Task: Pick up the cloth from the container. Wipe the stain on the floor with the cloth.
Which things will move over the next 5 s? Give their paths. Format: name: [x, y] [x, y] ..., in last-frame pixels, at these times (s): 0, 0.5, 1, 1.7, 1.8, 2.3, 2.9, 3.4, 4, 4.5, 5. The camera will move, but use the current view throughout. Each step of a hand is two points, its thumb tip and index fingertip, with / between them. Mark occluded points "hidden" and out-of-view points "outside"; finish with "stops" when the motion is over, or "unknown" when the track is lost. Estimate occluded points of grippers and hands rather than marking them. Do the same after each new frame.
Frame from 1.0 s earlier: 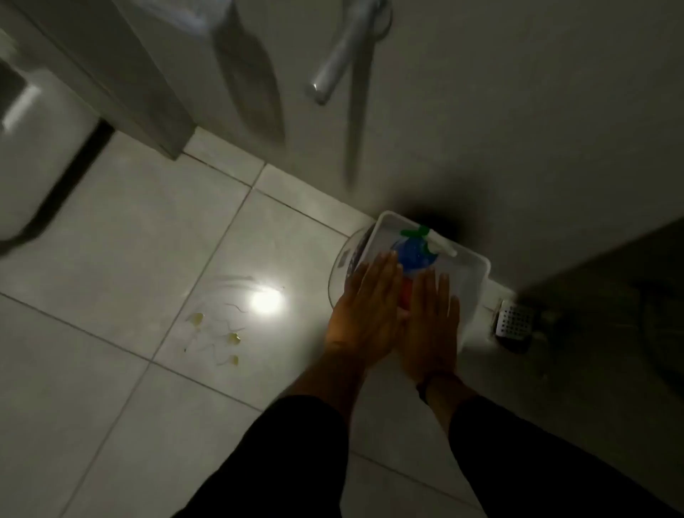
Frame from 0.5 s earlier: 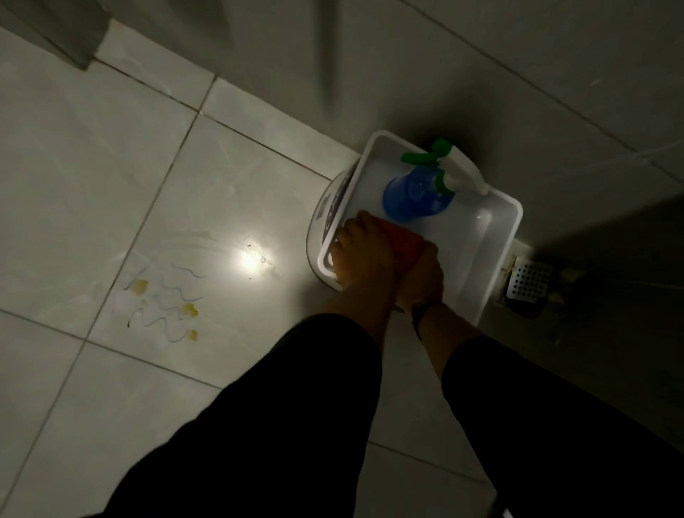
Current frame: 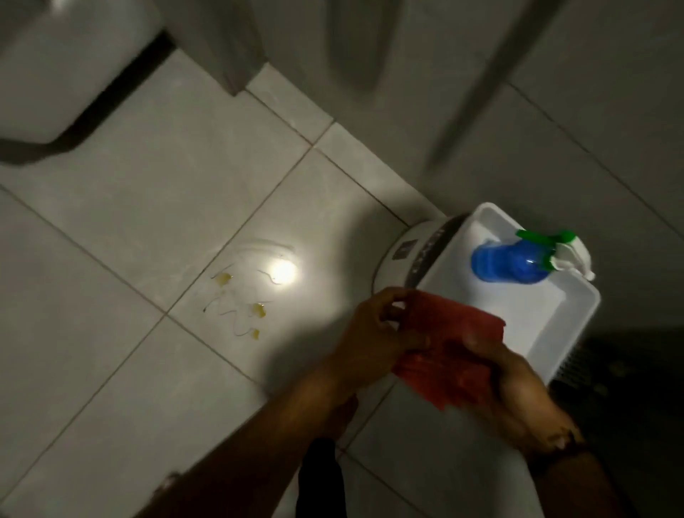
red folded cloth: [449, 348] [264, 287] [249, 249] [164, 299] [202, 343] [222, 375] [280, 333] [281, 287] [194, 279] [193, 283] [241, 311]
left hand: [429, 342]/[422, 299] [176, 353]/[152, 342] [176, 349]/[151, 333] stops
right hand: [456, 333]/[423, 312] [263, 278]/[262, 267] [240, 256]/[253, 229] [174, 321]/[165, 295] [205, 356]/[192, 336] [228, 382]/[214, 361] [274, 331]/[280, 303] [273, 295]/[290, 267] [190, 291]/[194, 260] [193, 304]/[192, 275] [241, 323]/[240, 295]

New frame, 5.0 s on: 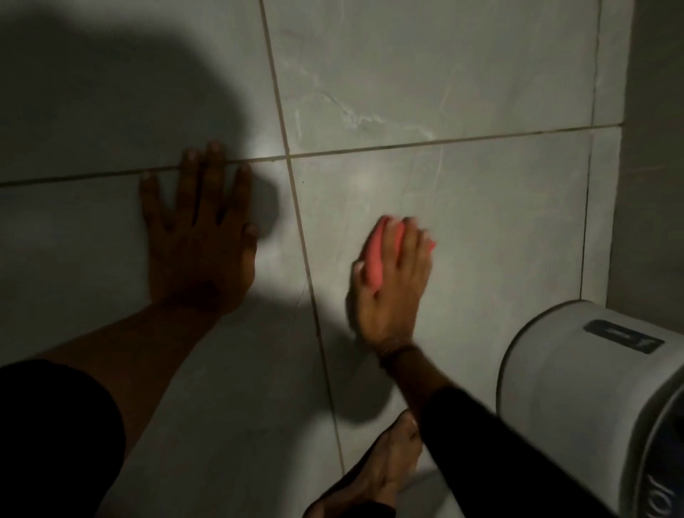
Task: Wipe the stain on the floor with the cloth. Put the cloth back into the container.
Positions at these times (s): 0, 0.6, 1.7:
red folded cloth: [391, 251] [362, 159] outside
left hand: [243, 227]/[232, 165] [247, 225]/[236, 166] outside
right hand: [366, 265]/[398, 227] [338, 178]/[362, 130] outside

